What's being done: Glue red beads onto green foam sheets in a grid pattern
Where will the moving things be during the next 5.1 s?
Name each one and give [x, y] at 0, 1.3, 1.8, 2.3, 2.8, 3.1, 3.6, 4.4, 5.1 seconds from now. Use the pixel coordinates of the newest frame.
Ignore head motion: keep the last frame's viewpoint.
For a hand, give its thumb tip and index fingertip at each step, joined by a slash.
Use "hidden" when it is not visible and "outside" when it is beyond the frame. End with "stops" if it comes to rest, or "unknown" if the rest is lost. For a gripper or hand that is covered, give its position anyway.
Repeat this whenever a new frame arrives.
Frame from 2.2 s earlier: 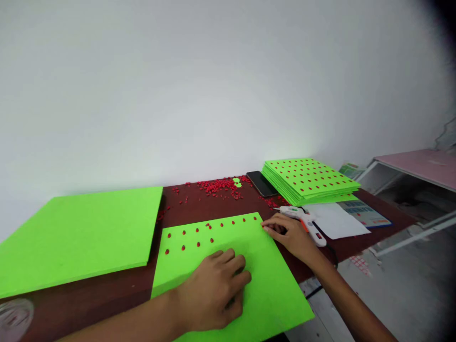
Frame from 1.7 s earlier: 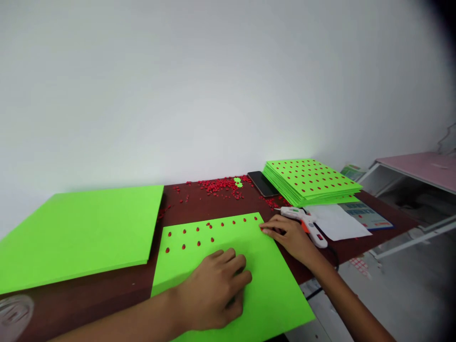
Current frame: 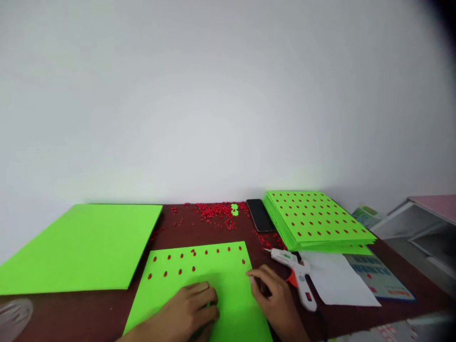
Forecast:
left hand: [207, 325]/[209, 329] [228, 317]/[227, 312] [225, 328]/[226, 317] stops
right hand: [253, 277]/[246, 278] [243, 278]/[242, 280] [244, 283]/[240, 282] [247, 284]/[243, 283] [234, 261]/[231, 262] [234, 261]/[229, 262] [235, 265]/[231, 267] [243, 249]/[236, 243] [236, 264]/[236, 269]

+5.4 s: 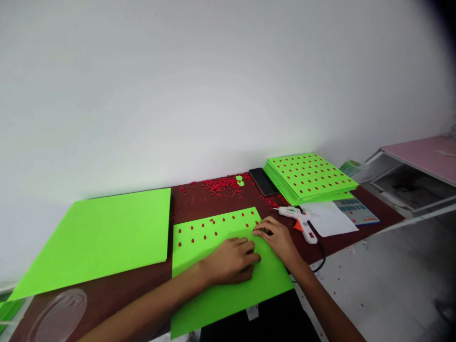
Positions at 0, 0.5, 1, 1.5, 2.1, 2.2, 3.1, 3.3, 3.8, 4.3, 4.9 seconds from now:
left hand: [252, 268]/[253, 262] [251, 275]/[253, 265] [251, 275]/[255, 266] [251, 274]/[254, 266] [251, 273]/[254, 265] [251, 273]/[254, 265] [251, 279]/[256, 264] [252, 279]/[258, 263] [254, 282]/[261, 263] [252, 283]/[259, 264] [244, 290]/[254, 270]
right hand: [254, 229]/[255, 231] [252, 231]/[248, 231] [240, 229]/[236, 229] [242, 229]/[238, 229] [241, 233]/[242, 236] [242, 233]/[242, 238] [230, 199]/[225, 199] [229, 200]/[227, 200] [235, 213]/[232, 212] [251, 237]/[246, 233] [235, 231]/[231, 231]

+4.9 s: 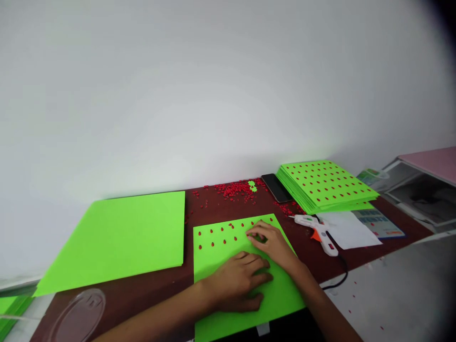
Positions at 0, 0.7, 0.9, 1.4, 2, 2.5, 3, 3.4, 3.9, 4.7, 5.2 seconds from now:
white hot glue gun: [320, 230] [320, 230] [320, 230] [319, 229] [282, 260] [235, 258] [235, 257] [236, 257] [244, 255] [247, 256] [250, 256]
left hand: [264, 300]/[274, 280] [265, 299]/[273, 280] [265, 300]/[273, 279] [241, 291]/[242, 282] [206, 321]/[210, 285] [209, 325]/[210, 288] [208, 325]/[210, 286] [207, 323]/[210, 286] stops
right hand: [251, 237]/[247, 237] [252, 239]/[247, 242] [249, 238]/[248, 244] [314, 236]/[331, 237] [275, 276]/[276, 280] [233, 273]/[239, 281] [235, 270]/[235, 274] [234, 268]/[235, 273] [241, 268]/[243, 274] [247, 265]/[244, 265] [248, 267]/[244, 265]

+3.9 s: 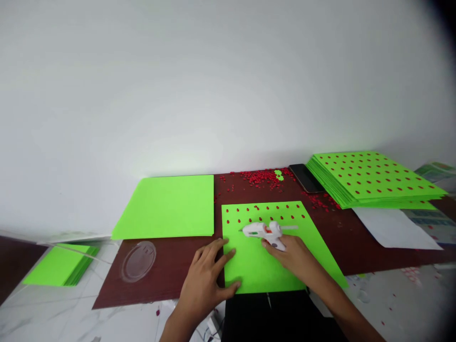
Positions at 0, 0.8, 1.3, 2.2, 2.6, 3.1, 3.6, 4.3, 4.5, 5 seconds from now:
white hot glue gun: [268, 233] [270, 234] [274, 234] [282, 232] [284, 233] [282, 235] [297, 230] [294, 230] stops
right hand: [264, 244]/[265, 250] [269, 242]/[266, 243] [270, 244]/[266, 243] [280, 241]/[280, 245] [280, 243]/[278, 244] [280, 244]/[277, 247] [294, 240]/[300, 250] [292, 239]/[294, 247] [292, 240]/[292, 245] [290, 241]/[290, 245]

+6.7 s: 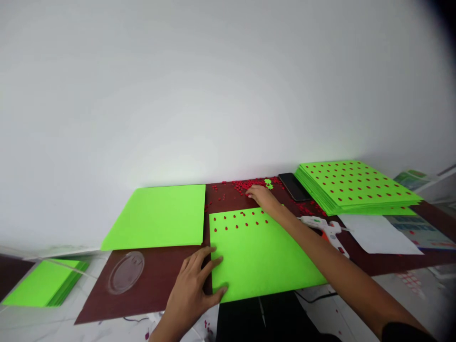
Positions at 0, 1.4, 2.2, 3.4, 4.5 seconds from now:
red bead: hidden [265, 236] [250, 235] stops
right hand: [249, 195]/[245, 197] [269, 238]/[266, 239] [255, 237]/[250, 236] [259, 248]/[257, 254] [249, 240]/[244, 239]

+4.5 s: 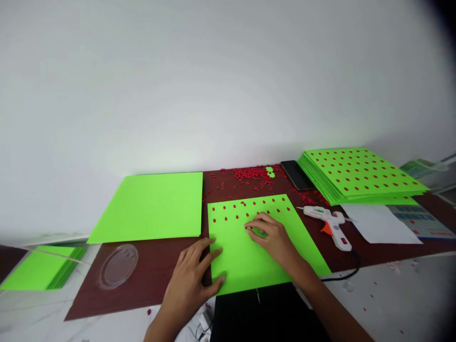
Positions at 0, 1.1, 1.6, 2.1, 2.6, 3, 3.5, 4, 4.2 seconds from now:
red bead: hidden hidden hidden hidden hidden hidden [249, 182] [255, 227] [255, 242]
right hand: [249, 231]/[245, 231] [245, 231]/[240, 231] [244, 229]/[241, 231] [248, 184]/[246, 185] [249, 185]/[248, 185] [250, 184]/[249, 186] [251, 183]/[249, 183] [257, 228]/[256, 232] [260, 244]/[257, 246]

